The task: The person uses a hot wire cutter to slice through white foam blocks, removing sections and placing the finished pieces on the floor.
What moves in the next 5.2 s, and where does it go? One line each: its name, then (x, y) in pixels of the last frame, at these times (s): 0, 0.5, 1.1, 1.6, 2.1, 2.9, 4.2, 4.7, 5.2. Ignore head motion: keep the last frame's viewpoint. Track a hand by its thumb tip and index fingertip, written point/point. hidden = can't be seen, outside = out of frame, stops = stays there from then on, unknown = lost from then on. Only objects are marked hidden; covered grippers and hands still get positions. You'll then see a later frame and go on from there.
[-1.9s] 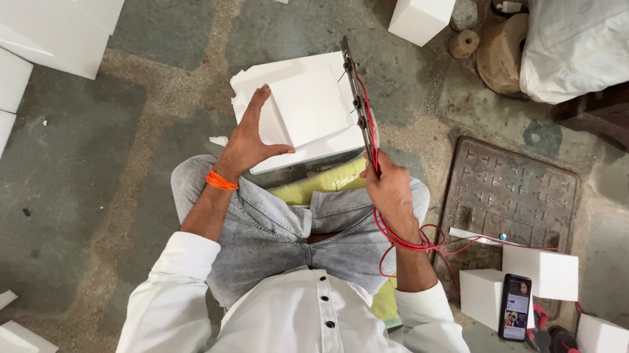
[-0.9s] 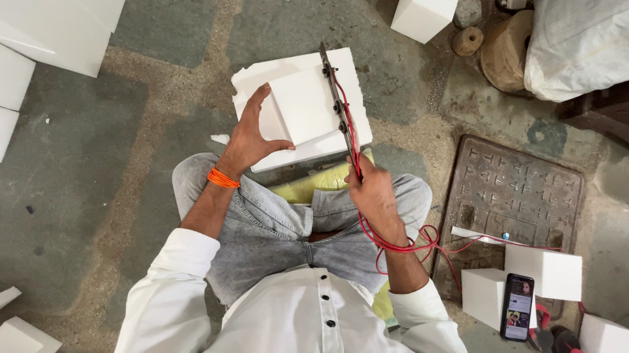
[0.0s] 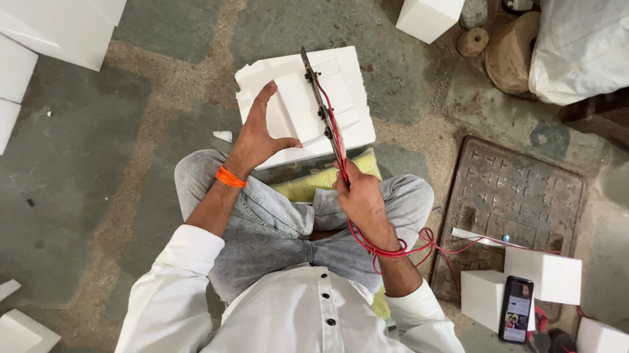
hot wire cutter with red cable: (325, 120) (316, 123) (305, 128) (305, 127) (448, 139) (438, 151) (435, 152) (441, 140) (431, 136)
white foam block: (311, 102) (306, 103) (310, 103) (318, 111) (318, 111) (318, 111) (198, 126) hidden hidden
white foam core piece: hidden hidden hidden hidden (265, 123) (127, 52) hidden hidden hidden
left hand: (301, 148)/(271, 85) (301, 149)/(270, 84) (302, 150)/(269, 83) (284, 129)/(223, 69) (252, 163)/(221, 103) (146, 87)/(95, 92) (130, 105)/(112, 76) (62, 9)/outside outside
right hand: (341, 176)/(337, 163) (332, 180)/(327, 168) (323, 185)/(319, 172) (322, 189)/(316, 173) (416, 173)/(415, 163) (415, 173)/(413, 167) (413, 170)/(412, 163) (417, 159)/(415, 152) (413, 148)/(413, 145)

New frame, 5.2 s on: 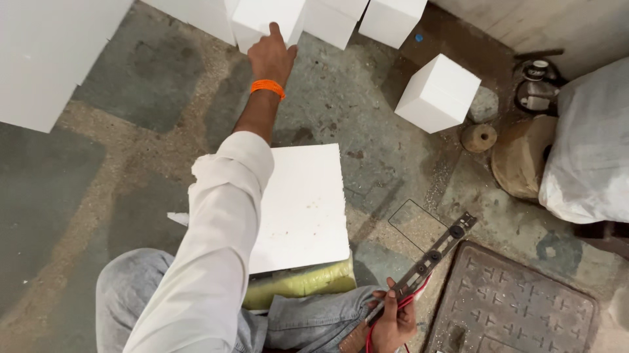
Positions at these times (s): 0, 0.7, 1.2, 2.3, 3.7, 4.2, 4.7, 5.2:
hot wire cutter with red cable: (415, 277) (427, 278) (404, 317) (312, 287) (272, 288) (258, 292) (246, 293) (232, 294)
white foam block: (267, 22) (259, 142) (237, 309) (243, 284) (250, 263) (252, 257) (255, 252) (258, 244)
left hand: (295, 50)/(274, 31) (248, 166)/(236, 134) (228, 310)/(220, 269) (235, 312)/(201, 228) stops
right hand: (393, 290)/(394, 281) (394, 300)/(393, 287) (383, 346)/(382, 332) (319, 344)/(314, 328) outside/(279, 338) outside/(267, 344) outside/(256, 347) outside/(245, 351)

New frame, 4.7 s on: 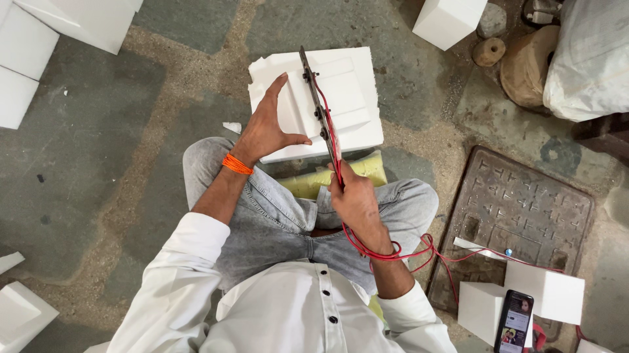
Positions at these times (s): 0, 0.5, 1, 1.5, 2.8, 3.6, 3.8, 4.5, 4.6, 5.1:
hot wire cutter with red cable: (323, 121) (313, 121) (313, 119) (459, 132) (456, 157) (452, 160) (457, 154) (462, 129) (463, 130) (457, 124)
white foam block: (449, 20) (449, 20) (449, 20) (449, 20) (449, 20) (449, 20) (449, 20) (449, 20) outside (415, 42)
left hand: (310, 147)/(282, 75) (311, 147)/(281, 74) (300, 136)/(260, 64) (260, 145)/(225, 84) (438, 250)/(458, 217) unknown
right hand: (334, 175)/(332, 165) (327, 178)/(324, 167) (329, 181)/(324, 167) (422, 169)/(423, 157) (430, 172)/(429, 166) (429, 176)/(428, 170) (435, 170)/(434, 164) (442, 135)/(440, 132) (442, 135)/(439, 132) (434, 132)/(432, 129)

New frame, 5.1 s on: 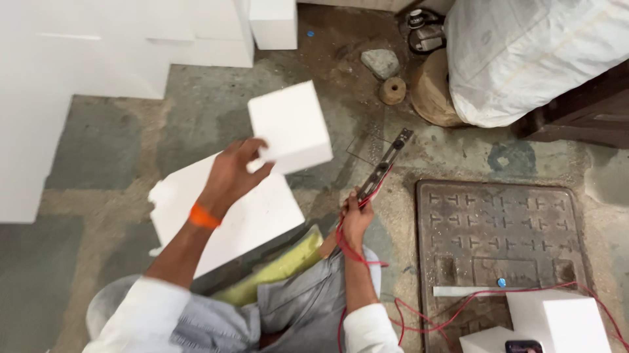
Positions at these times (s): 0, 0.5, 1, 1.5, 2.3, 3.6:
hot wire cutter with red cable: (374, 178) (375, 195) (326, 219) (266, 218) (249, 215) (215, 232)
white foam block: (290, 127) (212, 216) (207, 215) stops
left hand: (271, 165)/(264, 147) (199, 258)/(186, 240) (192, 266)/(154, 201) (200, 265)/(154, 203) stops
right hand: (354, 194)/(354, 190) (356, 203)/(353, 201) (320, 250)/(319, 240) (278, 261)/(278, 259) (265, 257)/(268, 256) (235, 278)/(239, 277)

